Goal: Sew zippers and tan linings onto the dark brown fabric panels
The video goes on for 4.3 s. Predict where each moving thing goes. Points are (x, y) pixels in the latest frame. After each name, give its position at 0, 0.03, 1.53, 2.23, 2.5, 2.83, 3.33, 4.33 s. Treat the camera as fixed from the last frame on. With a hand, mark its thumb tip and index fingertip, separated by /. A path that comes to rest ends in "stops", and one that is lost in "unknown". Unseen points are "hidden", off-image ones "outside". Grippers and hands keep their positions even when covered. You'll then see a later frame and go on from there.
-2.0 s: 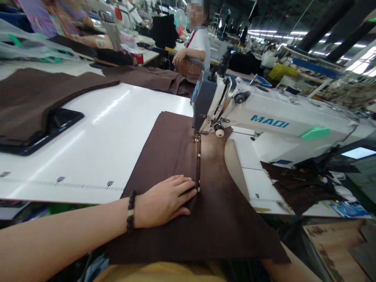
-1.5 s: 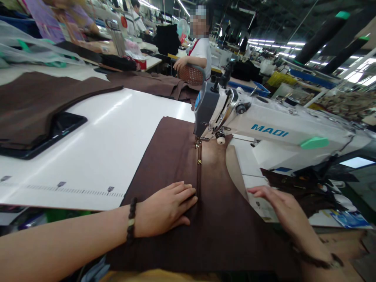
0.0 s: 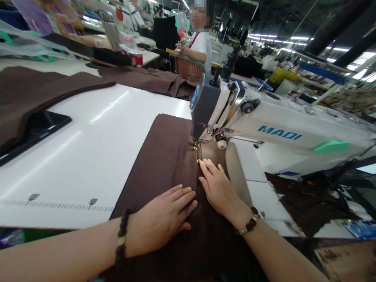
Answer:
dark brown fabric panel with zipper and tan lining: (189, 200) (189, 200) (183, 169) (183, 166) (183, 166) (183, 165) (183, 162) (183, 161)
left hand: (192, 226)/(198, 205) (192, 225)/(198, 204) (191, 180)/(196, 168) (191, 181)/(197, 171) (191, 182)/(197, 172) (191, 183)/(198, 172) (193, 180)/(198, 170) (196, 185)/(201, 168)
right hand: (202, 177)/(199, 162) (202, 176)/(199, 161) (200, 153)/(200, 150) (200, 160)/(196, 150) (200, 160)/(196, 150) (201, 159)/(196, 149) stops

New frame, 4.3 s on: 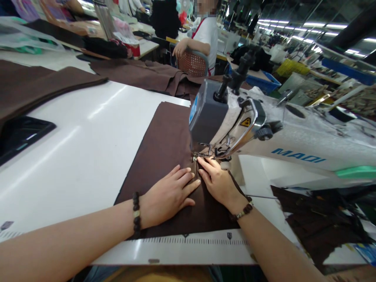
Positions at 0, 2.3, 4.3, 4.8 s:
dark brown fabric panel with zipper and tan lining: (181, 174) (185, 153) (228, 178) (234, 189)
left hand: (195, 203)/(201, 183) (191, 175)/(198, 165) (193, 168)/(192, 170) (184, 161)/(190, 167)
right hand: (201, 170)/(197, 159) (205, 159)/(201, 158) unknown

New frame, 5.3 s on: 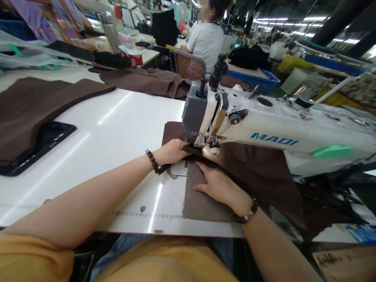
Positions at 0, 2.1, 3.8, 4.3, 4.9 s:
dark brown fabric panel with zipper and tan lining: (229, 168) (213, 163) (215, 167) (214, 166) (211, 165)
right hand: (194, 186)/(196, 160) (198, 160)/(200, 159) unknown

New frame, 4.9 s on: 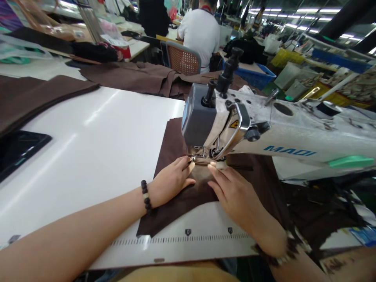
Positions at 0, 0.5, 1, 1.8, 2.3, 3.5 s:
right hand: (212, 186)/(206, 174) (200, 178)/(197, 162) (201, 177)/(196, 163) (201, 175)/(195, 162) (201, 175)/(195, 162) (200, 172)/(201, 162)

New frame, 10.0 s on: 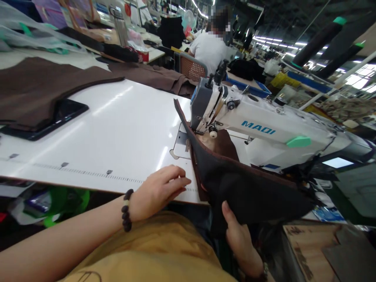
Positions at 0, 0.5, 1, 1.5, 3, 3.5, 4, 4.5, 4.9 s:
dark brown fabric panel with zipper and tan lining: (220, 179) (219, 180) (211, 177) (190, 188) (191, 173) stops
left hand: (185, 183)/(192, 181) (195, 194)/(188, 201) (190, 197)/(184, 204) (165, 159)/(168, 161) (186, 169)/(191, 150) (185, 170)/(190, 149) (187, 169)/(190, 151) (188, 167)/(191, 149) (187, 167)/(190, 151)
right hand: (224, 204)/(222, 196) (212, 210)/(214, 198) (209, 203)/(206, 191) (181, 244)/(180, 198) (186, 180)/(190, 154) (189, 171)/(190, 152) (189, 171)/(190, 153) (190, 169)/(190, 152) (194, 166)/(192, 153)

